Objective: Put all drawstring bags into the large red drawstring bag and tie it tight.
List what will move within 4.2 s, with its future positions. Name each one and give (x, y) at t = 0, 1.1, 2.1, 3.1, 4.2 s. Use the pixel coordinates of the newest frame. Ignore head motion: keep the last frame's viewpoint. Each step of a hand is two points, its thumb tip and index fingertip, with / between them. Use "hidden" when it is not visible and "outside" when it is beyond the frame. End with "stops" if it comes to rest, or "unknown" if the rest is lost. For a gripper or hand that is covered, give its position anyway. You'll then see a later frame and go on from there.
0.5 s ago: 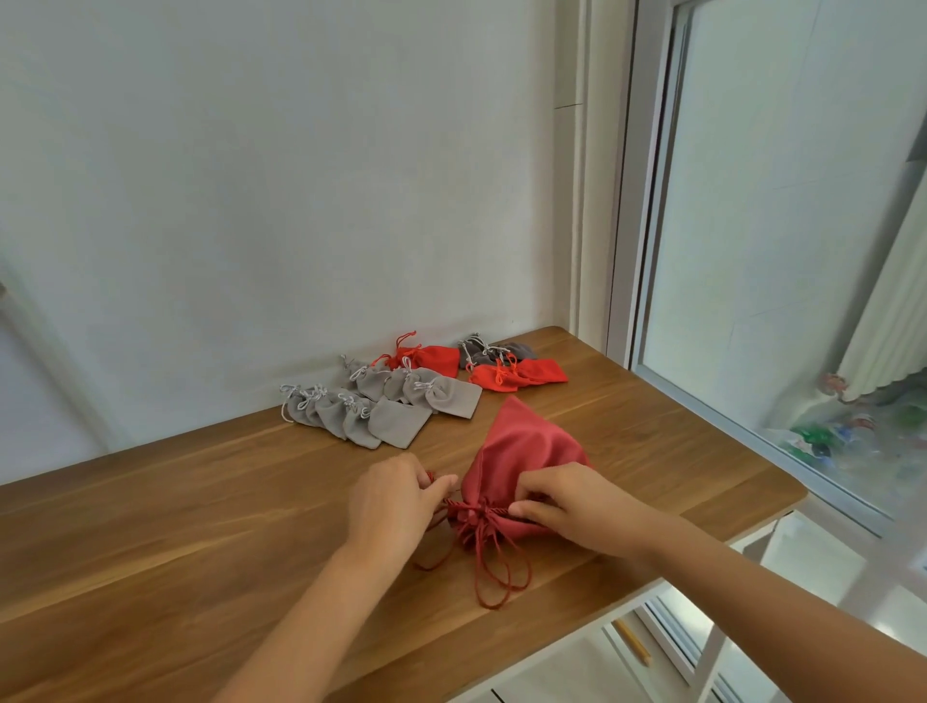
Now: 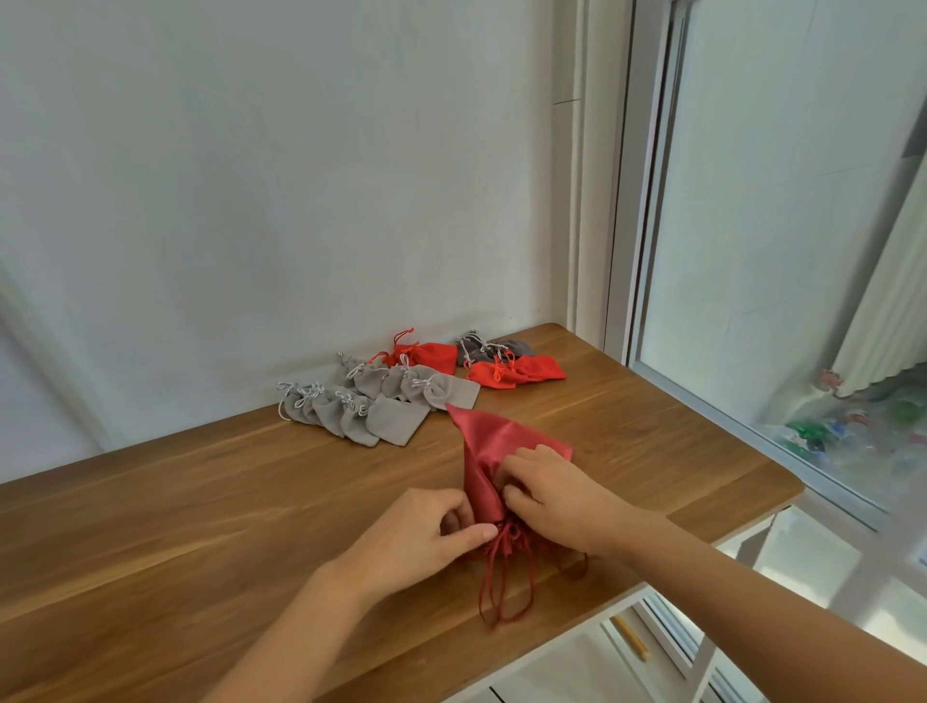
large dark red satin drawstring bag: (504, 471) (504, 484) (488, 490) (478, 475) (503, 489)
left hand: (498, 529)/(474, 536) (501, 519)/(491, 536) (476, 464)/(496, 481) (486, 473)/(482, 491) (506, 486)/(510, 486)
right hand: (504, 487)/(501, 489) (489, 533)/(483, 508) (506, 489)/(488, 485) (497, 470)/(490, 463) (510, 478)/(512, 479)

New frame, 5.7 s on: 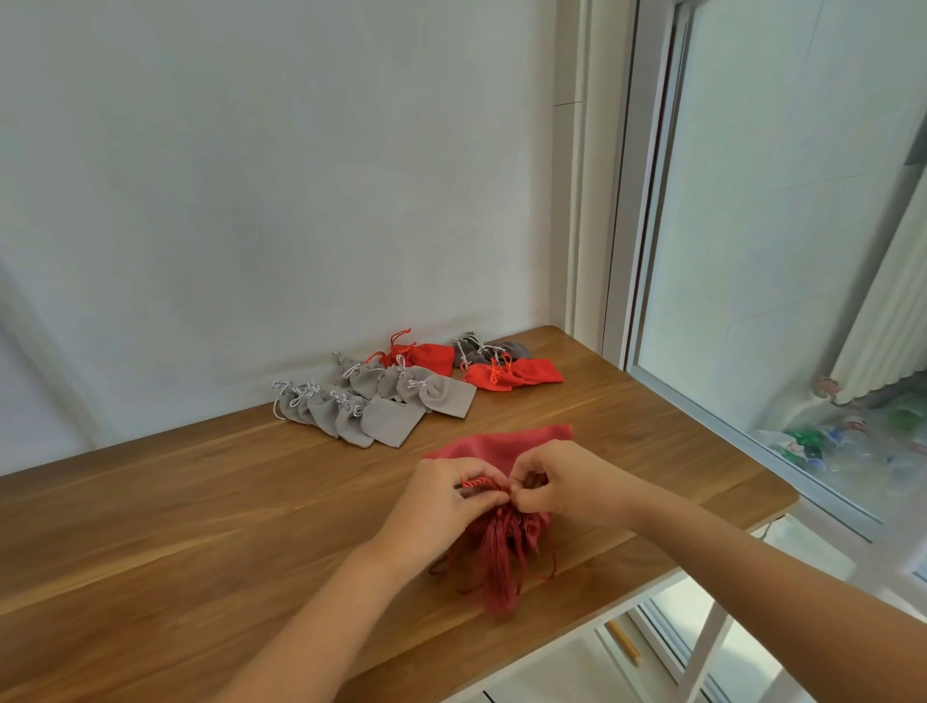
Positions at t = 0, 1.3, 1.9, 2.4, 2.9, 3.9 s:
large dark red satin drawstring bag: (500, 478) (509, 503) (516, 509) (534, 464) (377, 439) (250, 451)
left hand: (507, 498)/(517, 490) (497, 508)/(492, 507) (511, 533)/(502, 539) (491, 435)/(483, 392) (357, 408)/(346, 388) (305, 442)/(285, 424)
right hand: (510, 500)/(513, 504) (522, 507)/(523, 509) (525, 515)/(526, 516) (488, 400)/(479, 411) (437, 423)/(425, 406) (379, 446)/(381, 414)

